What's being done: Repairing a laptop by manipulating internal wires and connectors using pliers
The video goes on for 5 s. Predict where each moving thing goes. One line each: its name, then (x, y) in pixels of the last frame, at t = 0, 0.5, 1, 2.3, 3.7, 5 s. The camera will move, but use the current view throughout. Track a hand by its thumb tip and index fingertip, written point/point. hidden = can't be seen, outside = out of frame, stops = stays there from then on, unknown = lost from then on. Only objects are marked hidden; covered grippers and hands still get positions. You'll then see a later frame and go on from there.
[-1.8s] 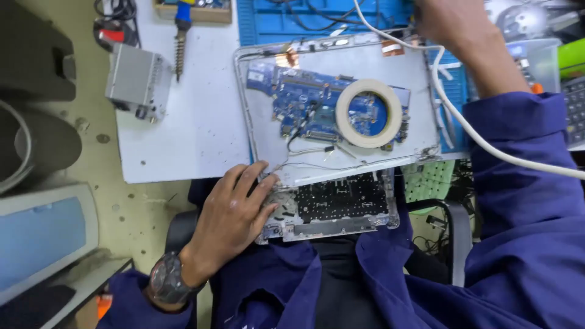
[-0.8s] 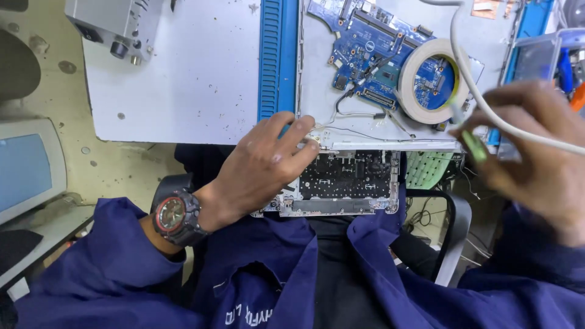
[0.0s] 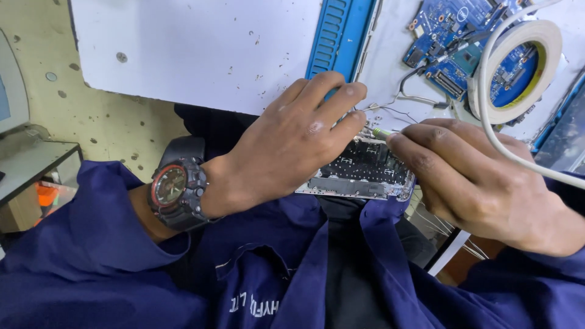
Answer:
green screwdriver: (380, 133) (380, 132) (379, 136) (373, 134) (382, 139) (394, 128)
left hand: (338, 113)/(348, 118) (337, 112)/(350, 117) (342, 102)/(348, 120) (321, 92)/(359, 54) (370, 120)/(367, 121) (333, 81)/(343, 86)
right hand: (416, 160)/(393, 138) (422, 157)/(393, 136) (393, 163)/(397, 140) (361, 151)/(433, 163) (404, 147)/(402, 145) (417, 141)/(413, 139)

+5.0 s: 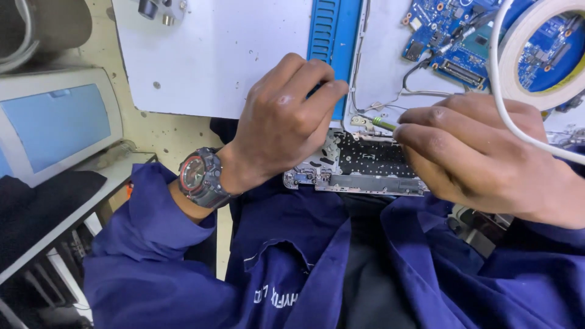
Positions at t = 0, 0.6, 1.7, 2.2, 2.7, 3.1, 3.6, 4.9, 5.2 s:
green screwdriver: (384, 124) (371, 124) (355, 125) hidden hidden hidden (379, 124) hidden hidden
metal laptop hinge: (362, 123) (362, 123) (362, 123) (362, 123) (362, 123) (362, 123) (362, 123) (399, 107) (441, 95)
left hand: (326, 84)/(336, 88) (336, 99)/(341, 103) (328, 101)/(324, 119) (335, 105)/(329, 117) (353, 123)/(347, 110) (355, 131)/(350, 115) (354, 133)/(353, 112) (402, 121)/(399, 118) (461, 118)/(449, 110)
right hand: (406, 135)/(405, 134) (396, 137)/(388, 127) (381, 135)/(368, 135) (357, 142)/(410, 135) (375, 133)/(400, 136) (386, 132)/(418, 135) (406, 137)/(400, 129) (513, 152)/(484, 126) (509, 129)/(480, 104)

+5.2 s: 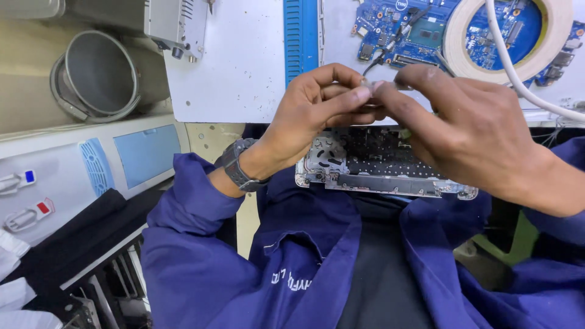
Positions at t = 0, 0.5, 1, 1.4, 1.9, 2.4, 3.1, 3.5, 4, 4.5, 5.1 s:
green screwdriver: hidden (451, 116) (443, 127) (439, 130) (456, 129) (550, 130) (568, 125) (554, 121) (551, 126) (559, 150) (544, 155)
metal laptop hinge: (369, 87) (400, 94) (392, 107) (388, 111) (401, 108) (504, 107) (517, 105) (504, 104) (503, 106) (514, 126) (505, 133)
silver laptop lid with wires: (443, 38) (443, 38) (443, 38) (443, 38) (443, 38) (443, 38) (456, 33) (462, 37) (461, 40) stops
left hand: (365, 99)/(362, 95) (317, 76)/(336, 56) (310, 94)/(314, 86) (304, 90)/(307, 98) (288, 75)/(305, 74) (328, 120)/(329, 95) (314, 119)/(317, 118) (330, 132)/(334, 148) (308, 100)/(328, 86) (271, 56)/(277, 40) (263, 39)/(269, 22)
right hand: (419, 104)/(383, 88) (464, 116)/(405, 75) (461, 114)/(394, 85) (456, 123)/(391, 92) (460, 120)/(403, 90) (517, 109)/(494, 99) (538, 105)/(526, 94) (519, 103)/(511, 95) (526, 105)/(509, 96) (528, 128)/(512, 116) (520, 134)/(500, 120)

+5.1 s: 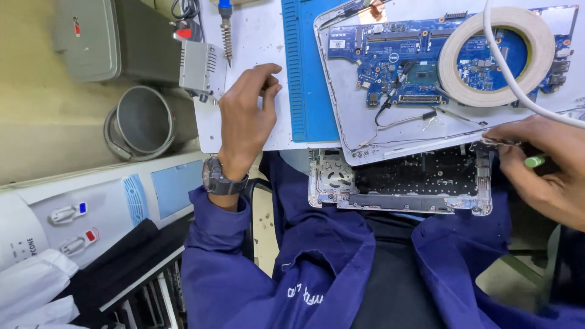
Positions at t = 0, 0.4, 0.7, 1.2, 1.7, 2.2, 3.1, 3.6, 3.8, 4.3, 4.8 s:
green screwdriver: (535, 161) (532, 167) (526, 168) (527, 166) (526, 167) (528, 168) (532, 166) (541, 152) (525, 152) (437, 193) (422, 167)
metal laptop hinge: (495, 143) (488, 148) (485, 149) (486, 148) (484, 150) (486, 152) (487, 149) (471, 137) (459, 141) (375, 158) (304, 92)
left hand: (274, 82)/(278, 68) (277, 71)/(285, 53) (267, 75)/(280, 53) (272, 77)/(280, 59) (276, 75)/(285, 66) (261, 81)/(276, 64) (253, 74)/(262, 55) (253, 74)/(270, 56) (292, 95)/(302, 83) (360, 159)/(366, 146) (299, 97)/(286, 85)
right hand: (509, 143)/(489, 132) (502, 149)/(484, 139) (500, 151)/(477, 140) (500, 150)/(479, 140) (500, 150)/(479, 140) (502, 152)/(481, 142) (500, 152)/(482, 142) (481, 141)/(480, 123) (468, 145)/(466, 132) (404, 188)/(413, 180) (428, 148)/(411, 145)

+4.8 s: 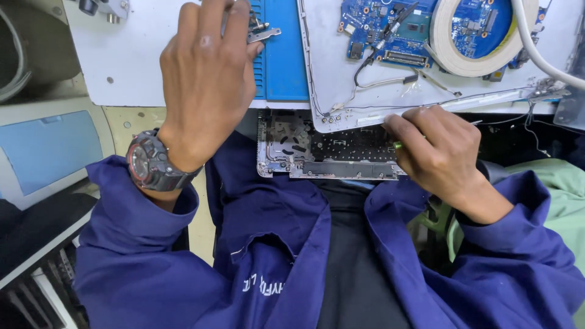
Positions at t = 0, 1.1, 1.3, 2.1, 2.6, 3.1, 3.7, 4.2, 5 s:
green screwdriver: (398, 144) outside outside hidden hidden hidden hidden hidden hidden
metal laptop hinge: (261, 32) (235, 29) (235, 29) (235, 29) (235, 29) (235, 29) (235, 29) (235, 29) hidden
blue-handled pliers: outside outside outside outside outside outside (374, 133) (328, 104) (318, 105)
silver laptop lid with wires: (431, 38) (431, 38) (431, 38) (431, 38) (431, 38) (400, 22) (411, 28) (396, 31) (397, 43)
left hand: (254, 38)/(240, 16) (313, 131)/(331, 83) (302, 109)/(337, 79) (292, 103)/(324, 68) (283, 105)/(319, 72) (280, 101)/(316, 71) (271, 90)/(305, 74) (276, 80)/(280, 101) (291, 83)/(282, 111)
right hand: (406, 124)/(388, 119) outside outside outside outside outside (376, 152)/(386, 105) (353, 127)/(342, 77) (354, 84)/(351, 81)

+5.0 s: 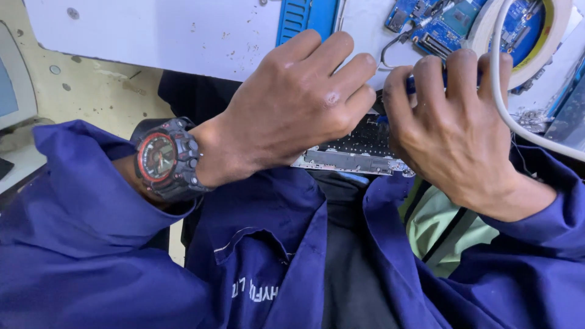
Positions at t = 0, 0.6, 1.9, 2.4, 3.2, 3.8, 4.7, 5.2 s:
blue-handled pliers: (391, 102) (385, 106) (387, 109) (385, 106) (389, 101) (401, 106) (488, 145) (546, 160)
silver laptop lid with wires: (457, 38) (455, 38) (453, 38) (447, 43) (449, 51) (439, 47) (471, 32) (551, 41)
left hand: (358, 69)/(339, 102) (343, 78)/(330, 102) (356, 111)/(354, 86) (342, 75)/(355, 83) (341, 82)/(342, 96) (325, 75)/(339, 89) (337, 78)/(353, 91) (514, 151)/(547, 151)
right hand: (419, 81)/(415, 76) (423, 92)/(414, 80) (396, 134)/(412, 74) (393, 126)/(400, 73) (423, 79)/(407, 63) (421, 115)/(420, 72) (455, 136)/(462, 105) (469, 154)/(519, 101)

